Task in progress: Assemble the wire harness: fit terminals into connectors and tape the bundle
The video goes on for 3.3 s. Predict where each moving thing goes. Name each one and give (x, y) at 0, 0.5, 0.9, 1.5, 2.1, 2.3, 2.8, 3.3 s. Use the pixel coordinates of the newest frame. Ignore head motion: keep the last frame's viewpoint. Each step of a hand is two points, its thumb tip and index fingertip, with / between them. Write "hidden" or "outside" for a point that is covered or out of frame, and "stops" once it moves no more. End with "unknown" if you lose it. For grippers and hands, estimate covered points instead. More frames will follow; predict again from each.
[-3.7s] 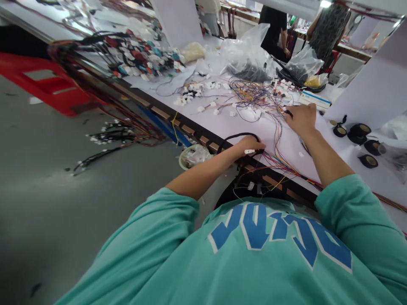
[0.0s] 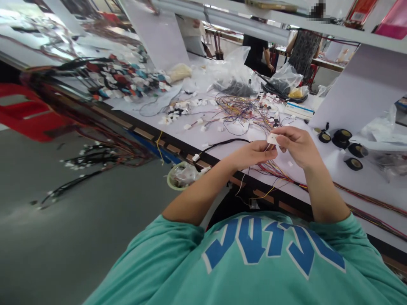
black tape roll: (303, 150) (303, 150) (301, 150) (280, 153) (281, 152) (278, 148) (268, 140) (264, 146)
multicolored wire harness with white connectors: (270, 158) (274, 160) (272, 160) (273, 159) (274, 158) (275, 158) (276, 162) (278, 164)
left hand: (280, 155)/(271, 160) (274, 156)/(272, 158) (273, 147)/(267, 148) (271, 148)/(275, 147) (277, 144)/(272, 150) (279, 147)/(273, 152) (281, 154)/(273, 159) (281, 159)/(276, 156)
right hand: (275, 135)/(270, 134) (281, 137)/(277, 140) (303, 155)/(300, 152) (281, 157)/(275, 155) (278, 156)/(277, 149) (278, 153)/(275, 148) (276, 152)/(270, 150) (276, 152)/(276, 149)

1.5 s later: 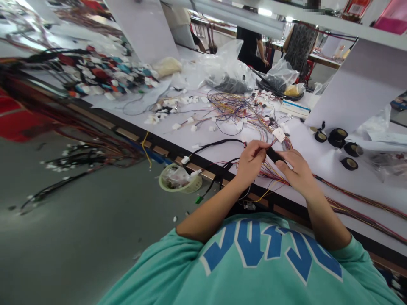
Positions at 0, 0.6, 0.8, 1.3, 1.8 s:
black tape roll: (275, 156) (275, 155) (273, 150) (262, 142) (257, 149)
left hand: (265, 151)/(270, 150) (270, 148)/(266, 153) (273, 151)/(266, 156) (275, 158)/(267, 162) (275, 163)/(270, 160)

